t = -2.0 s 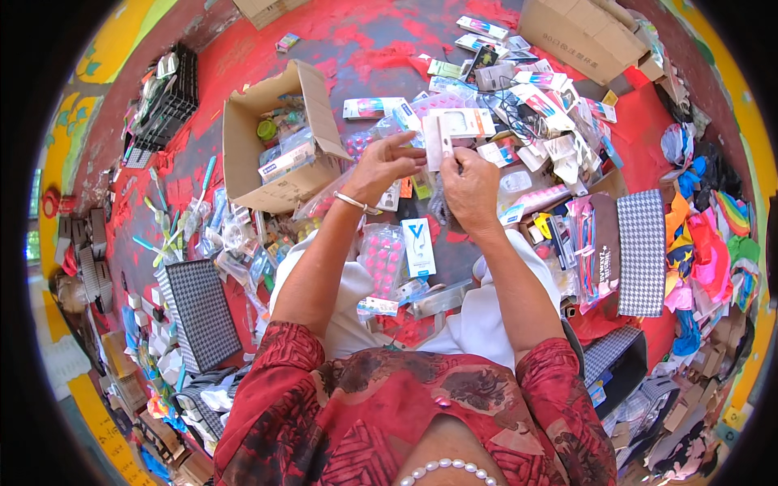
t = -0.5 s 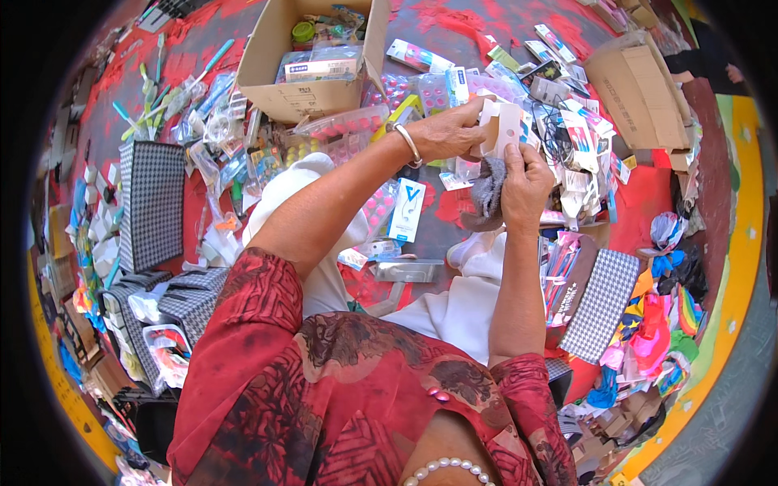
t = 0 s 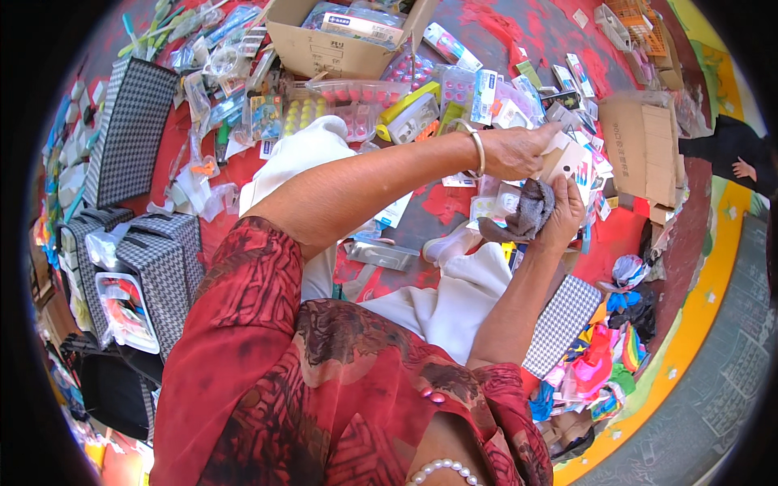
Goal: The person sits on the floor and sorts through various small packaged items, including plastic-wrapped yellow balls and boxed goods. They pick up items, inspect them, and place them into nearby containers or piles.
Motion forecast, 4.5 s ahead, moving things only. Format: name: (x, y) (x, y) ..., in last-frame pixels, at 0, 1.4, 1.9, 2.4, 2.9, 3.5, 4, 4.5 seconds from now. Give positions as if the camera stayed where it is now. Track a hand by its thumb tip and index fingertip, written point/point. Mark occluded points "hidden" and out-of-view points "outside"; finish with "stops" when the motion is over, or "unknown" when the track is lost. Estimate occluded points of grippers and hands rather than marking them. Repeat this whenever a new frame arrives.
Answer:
grey cloth: (525, 213) (527, 214) (516, 209) (500, 202) (487, 202) (491, 204) (502, 206) (518, 212)
pink and white earphone pack: (560, 164) (560, 164) (538, 151) (515, 147) (507, 142) (515, 145) (514, 153) (498, 161)
left hand: (537, 166)/(556, 133) (538, 156)/(554, 129) (533, 154)/(534, 124) (529, 146)/(512, 112) (508, 134)/(516, 118) (518, 122)/(519, 109) (528, 135)/(523, 119) (513, 173)/(518, 153)
right hand: (563, 176)/(554, 175) (559, 176)/(553, 176) (544, 171)/(533, 170) (529, 165)/(520, 168) (522, 165)/(513, 162) (533, 166)/(526, 165) (539, 166)/(528, 160) (541, 169)/(548, 155)

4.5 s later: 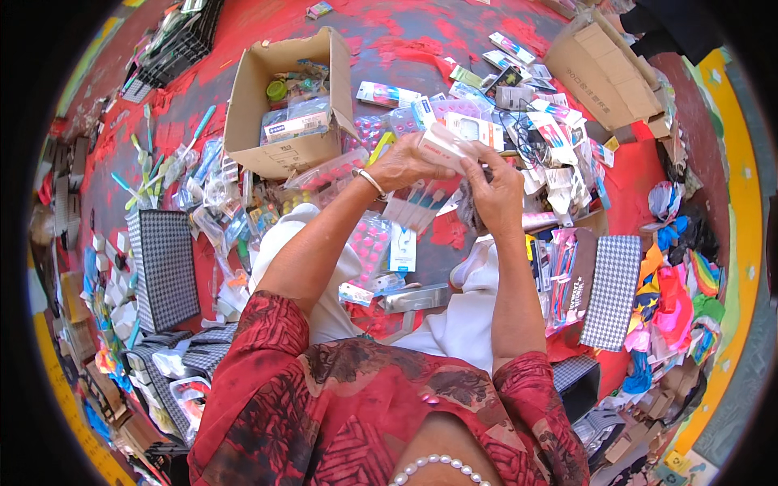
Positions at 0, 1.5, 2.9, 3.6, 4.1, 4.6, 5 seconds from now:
grey cloth: (470, 209) (410, 161) hidden hidden (538, 198) (491, 203) (515, 190)
pink and white earphone pack: (432, 176) (434, 136) (443, 115) (432, 120) (423, 116) (409, 82) (397, 145)
pink and white earphone pack: (553, 139) (553, 139) (553, 139) (497, 157) (525, 130) (487, 132) (550, 133)
left hand: (450, 179)/(451, 158) (400, 130)/(417, 136) (411, 144)/(412, 131) (399, 146)/(400, 136) (422, 133)/(422, 121) (410, 129)/(402, 89) (399, 154)/(397, 127)
right hand: (467, 161)/(472, 144) (415, 150)/(419, 144) (582, 162)/(587, 152) (516, 165)/(516, 165) (531, 142)/(522, 147) (487, 159)/(486, 162) (543, 154)/(543, 157)

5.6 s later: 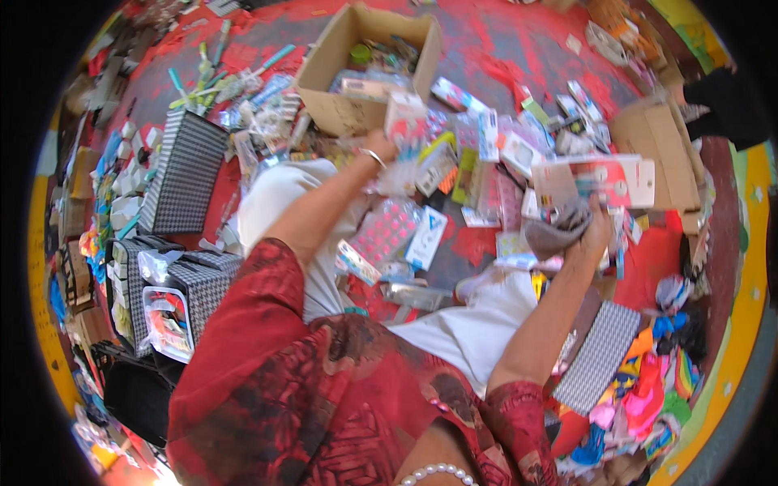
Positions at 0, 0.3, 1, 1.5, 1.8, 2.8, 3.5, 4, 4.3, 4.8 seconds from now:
grey cloth: (556, 231) (557, 229) (528, 228) (534, 176) (575, 172) (560, 174) (513, 168) (567, 188) (528, 182) (453, 170)
pink and white earphone pack: (405, 136) (411, 200) (392, 222) stops
pink and white earphone pack: (593, 183) (592, 182) (550, 165) (506, 154) (517, 184) (525, 175) (502, 144) (495, 155) (491, 137) (454, 99)
left hand: (396, 153)/(394, 151) (389, 213)/(390, 211) (445, 165)/(443, 176) (494, 138)/(512, 157) (497, 153)/(518, 191) (508, 171)/(517, 175) (506, 141)/(526, 159) (489, 112)/(518, 151) (479, 105)/(511, 138) (450, 67)/(474, 86)
right hand: (593, 194)/(593, 189) (594, 193)/(596, 187) (555, 181)/(553, 177) (545, 168)/(550, 166) (564, 178)/(568, 173) (577, 160)/(576, 159) (507, 158)/(527, 148) (565, 167)/(574, 168) (530, 167)/(539, 165) (468, 150)/(481, 153)

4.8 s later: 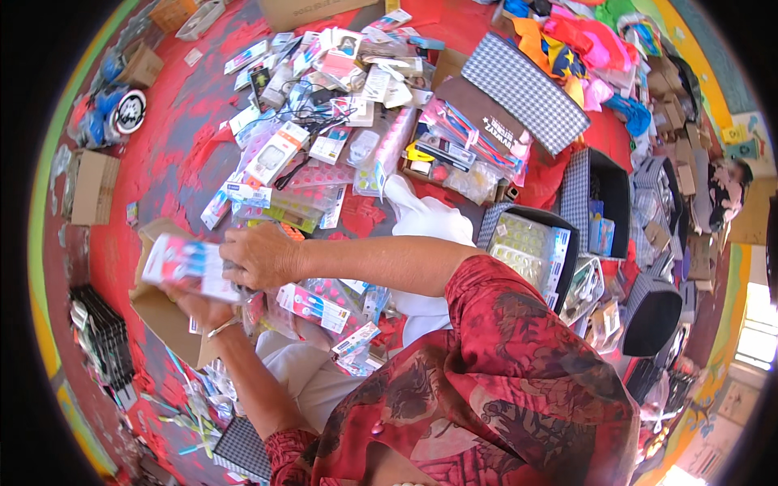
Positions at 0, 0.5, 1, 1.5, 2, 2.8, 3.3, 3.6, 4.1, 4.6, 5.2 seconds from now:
grey cloth: (249, 292) (286, 240) (328, 222) (331, 227) (334, 238) (337, 248) (323, 253) (334, 238) (306, 259) (388, 169) (466, 98)
pink and white earphone pack: (312, 306) (312, 306) (312, 306) (314, 304) (259, 266) (227, 244) (229, 230) (210, 232) (192, 230) (177, 249) (211, 227)
pink and white earphone pack: (194, 266) (186, 263) (245, 201) (248, 200) (230, 219) (229, 235) (220, 232) (205, 242) (195, 239) (175, 243) (202, 238)
left hand: (165, 276)/(183, 242) (168, 262)/(187, 237) (209, 280)/(203, 273) (323, 295)/(318, 305) (261, 254)/(268, 255) (232, 239)/(226, 224) (229, 234)/(224, 215) (207, 243)/(201, 230) (202, 249)/(204, 232) (168, 256)/(178, 239) (208, 238)/(216, 224)
right hand: (229, 278)/(236, 256) (248, 284)/(241, 254) (277, 225)/(279, 215) (280, 222)/(283, 211) (288, 244)/(279, 234) (292, 266)/(299, 243) (284, 261)/(284, 240) (276, 258)/(277, 228) (250, 257)/(258, 235) (212, 273)/(224, 249) (446, 59)/(447, 67)

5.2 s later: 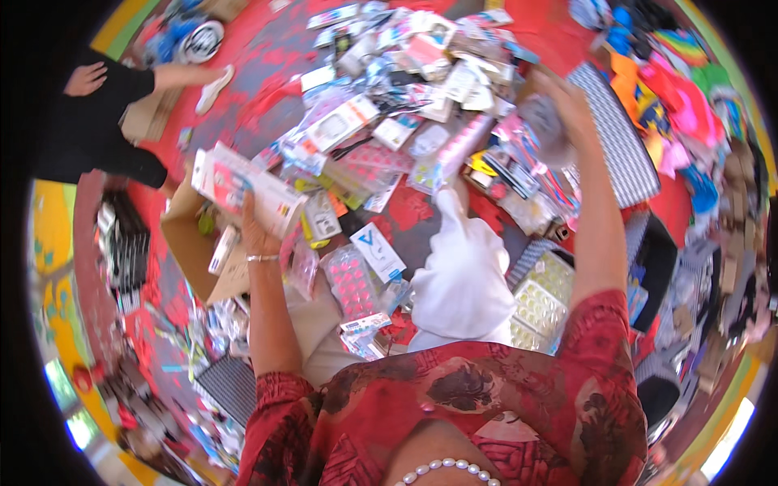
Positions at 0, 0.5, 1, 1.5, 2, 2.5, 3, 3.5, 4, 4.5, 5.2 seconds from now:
grey cloth: (547, 128) (586, 176) (513, 140) (364, 186) (371, 168) (377, 151) (403, 183) (365, 223) (364, 224) (360, 215) (353, 229)
pink and white earphone pack: (252, 188) (271, 181) (245, 188) (239, 203) (223, 247) (210, 240) (258, 232) (360, 258) (356, 259) (354, 264) (337, 277)
pink and white earphone pack: (243, 191) (261, 184) (240, 193) (239, 202) (223, 246) (210, 239) (257, 232) (358, 259) (353, 259) (352, 264) (336, 276)
white and orange earphone box: (342, 123) (342, 123) (342, 123) (342, 123) (331, 133) (332, 131) (340, 160) (307, 191) (303, 198) (301, 196) (293, 211)
left hand: (248, 193)/(261, 180) (262, 194)/(273, 183) (256, 190)/(264, 185) (259, 191)/(261, 183) (222, 223)/(220, 217) (226, 226)/(236, 219) (284, 229)/(282, 229) (369, 262)/(358, 261) (362, 266)/(347, 262) (345, 271)/(331, 265) (306, 253)/(257, 198)
right hand: (537, 81)/(535, 89) (596, 146)/(603, 138) (497, 106)/(493, 106) (315, 181)/(318, 177) (355, 130)/(326, 113) (338, 137)/(332, 124) (368, 148)/(366, 151) (331, 204)/(322, 178) (327, 191)/(308, 178) (317, 194)/(317, 186) (305, 207)/(290, 179)

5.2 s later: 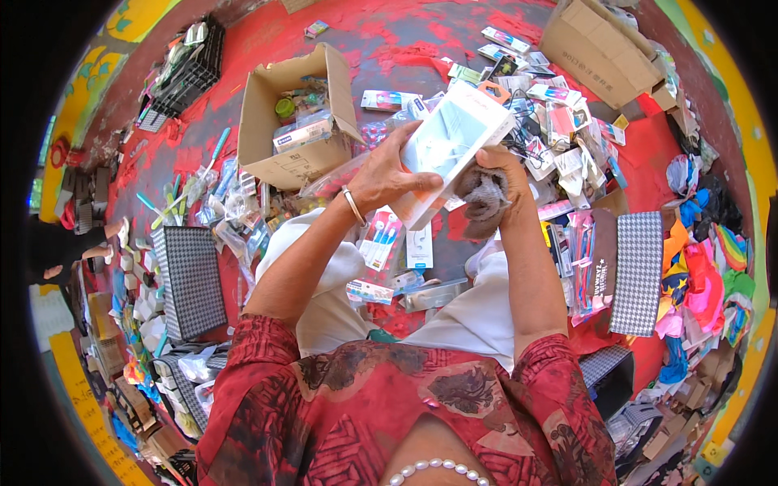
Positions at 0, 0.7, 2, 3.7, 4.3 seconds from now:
grey cloth: (485, 200) (509, 140) (475, 153) (435, 170) (448, 162)
white and orange earphone box: (447, 151) (413, 118) (421, 123) (388, 108) (385, 107)
left hand: (444, 188)/(414, 117) (371, 105)/(431, 105) (388, 128)/(421, 131) (374, 104)/(407, 106) (343, 106)/(394, 106)
right hand: (476, 156)/(459, 128) (546, 103)/(527, 101) (494, 114)/(491, 117) (416, 139)/(432, 124) (461, 108)/(455, 122)

